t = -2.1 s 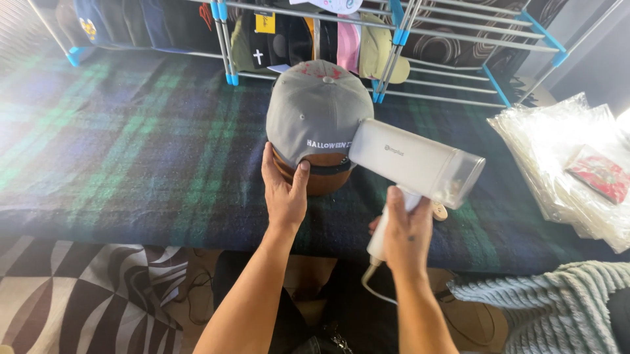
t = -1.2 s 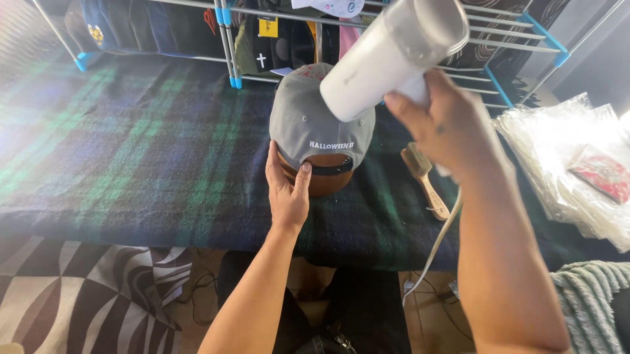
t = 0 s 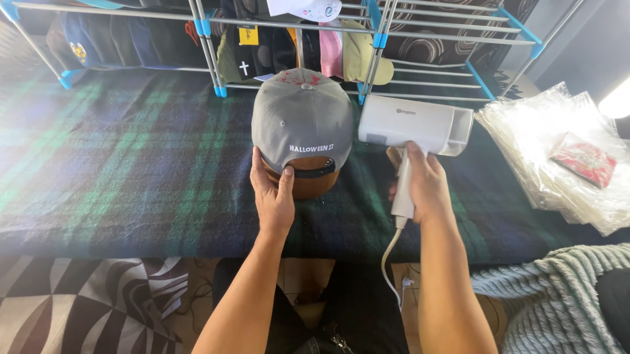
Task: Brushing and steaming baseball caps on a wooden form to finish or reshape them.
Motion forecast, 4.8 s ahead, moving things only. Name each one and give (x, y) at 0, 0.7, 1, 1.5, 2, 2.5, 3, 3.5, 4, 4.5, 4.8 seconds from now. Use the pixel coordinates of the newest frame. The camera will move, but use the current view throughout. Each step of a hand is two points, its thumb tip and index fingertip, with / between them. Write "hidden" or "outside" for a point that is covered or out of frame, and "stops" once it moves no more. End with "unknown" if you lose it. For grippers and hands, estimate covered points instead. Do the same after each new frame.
white handheld steamer: (413, 127) (353, 115) (285, 69) (335, 180) (382, 175) (377, 170) (358, 172) (365, 108) (150, 72) (335, 101) (475, 131)
left hand: (291, 168)/(255, 149) (291, 168)/(255, 147) (288, 167)/(256, 148) (291, 166)/(255, 147) (291, 167)/(256, 147) (292, 169)/(255, 149) (293, 168)/(255, 147) (292, 166)/(254, 147) (283, 169)/(245, 152) (247, 179)/(231, 163) (256, 177)/(238, 160)
right hand: (411, 141)/(405, 155) (394, 135)/(410, 149) (345, 78)/(361, 77) (366, 181)/(378, 188) (391, 192)/(396, 202) (383, 179)/(384, 192) (377, 183)/(381, 188) (386, 127)/(405, 140) (329, 87)/(342, 61) (393, 140)/(413, 114) (486, 143)/(483, 158)

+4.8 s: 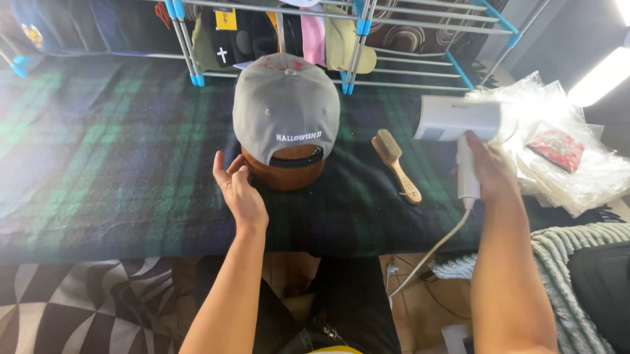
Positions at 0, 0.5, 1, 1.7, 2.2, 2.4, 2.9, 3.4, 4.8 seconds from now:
grey baseball cap with red splatter and black brim: (286, 108) (286, 108) (286, 108) (284, 105) (290, 76) (312, 64) (347, 157) outside (287, 117)
white handheld steamer: (463, 120) (435, 137) (410, 117) stops
left hand: (239, 171)/(219, 153) (242, 169)/(219, 154) (246, 160)/(238, 152) (248, 161)/(241, 149) (231, 111)/(234, 112) (225, 105)/(229, 101) (237, 85)/(242, 57) outside (244, 182)/(254, 152)
right hand: (469, 132)/(464, 146) (439, 140)/(452, 158) (349, 100)/(331, 115) (317, 92)/(313, 101) (345, 84)/(339, 87) (348, 78)/(342, 80) (348, 40)/(348, 29) (329, 31)/outside (346, 159)/(344, 144)

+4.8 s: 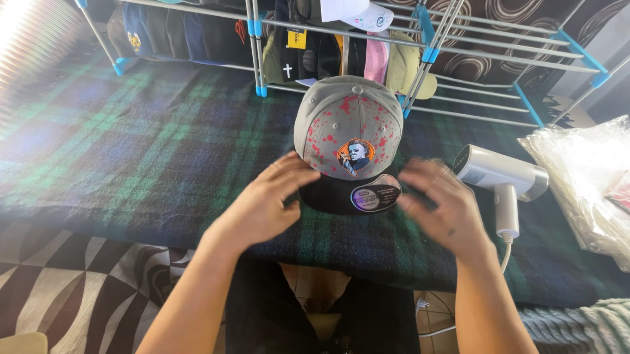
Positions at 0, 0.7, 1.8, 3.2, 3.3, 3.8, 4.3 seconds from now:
grey baseball cap with red splatter and black brim: (348, 141) (350, 145) (344, 147) (265, 154) stops
white handheld steamer: (502, 174) (502, 174) (498, 175) (236, 62) (201, 72) (94, 161) (170, 78)
left hand: (297, 198)/(312, 171) (302, 93)/(311, 98) (299, 182)/(293, 170) (275, 183)/(282, 175) (266, 184)/(272, 175) (232, 204)/(246, 196) (268, 187)/(272, 187)
right hand: (402, 190)/(402, 173) (408, 112)/(395, 121) (495, 203)/(506, 218) (315, 52)/(337, 49) (300, 63)/(331, 69) (264, 164)/(268, 151) (296, 94)/(307, 58)

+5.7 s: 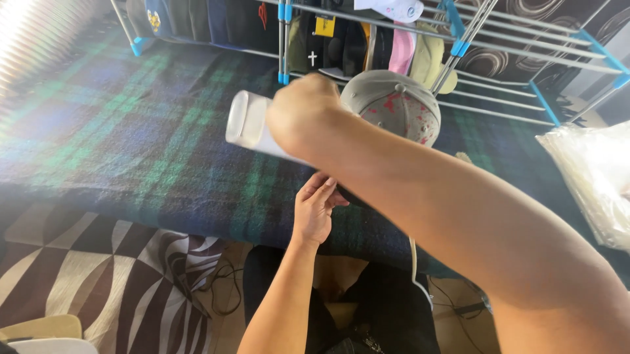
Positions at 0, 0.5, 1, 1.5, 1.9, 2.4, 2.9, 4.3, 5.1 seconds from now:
white handheld steamer: (258, 124) (412, 47) (331, 132) (406, 50) (413, 65) (339, 149) (351, 189) (287, 131) (403, 85)
left hand: (334, 180)/(338, 174) (333, 177)/(337, 166) (380, 179)/(353, 149) (401, 89)/(390, 65) (392, 85)/(379, 84) (341, 176)/(325, 154) (331, 200)/(322, 182) (296, 163)/(269, 153) (369, 128)/(362, 111)
right hand: (299, 135)/(310, 136) (435, 82)/(448, 69) (362, 189)/(358, 191) (436, 162)/(431, 169) (449, 117)/(435, 110) (442, 107)/(429, 106) (442, 115)/(432, 108) (445, 115)/(437, 109) (444, 112)/(430, 109)

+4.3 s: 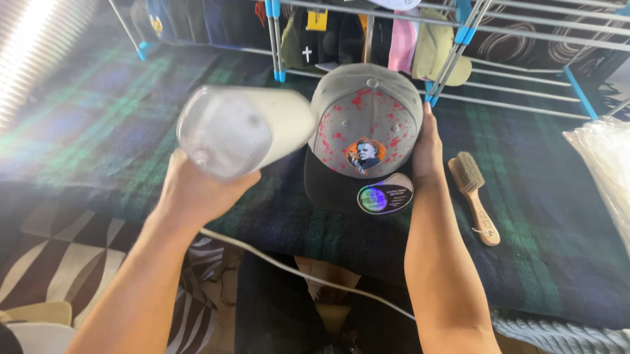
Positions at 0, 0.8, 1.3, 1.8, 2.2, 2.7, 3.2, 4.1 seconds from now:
white handheld steamer: (248, 130) (353, 79) (302, 186) (252, 109) (355, 38) (263, 67) (263, 116) (351, 32)
left hand: (255, 162)/(232, 152) (316, 126)/(314, 108) (275, 175)/(275, 165) (248, 142)/(231, 122) (323, 58)/(304, 54) (269, 106)/(261, 109) (267, 142)/(266, 150) (319, 49)/(308, 32)
right hand: (427, 110)/(425, 103) (425, 107)/(419, 104) (427, 111)/(427, 104) (427, 110)/(428, 103) (423, 109)/(426, 105) (427, 114)/(430, 103) (433, 114)/(439, 104) (424, 108)/(429, 102)

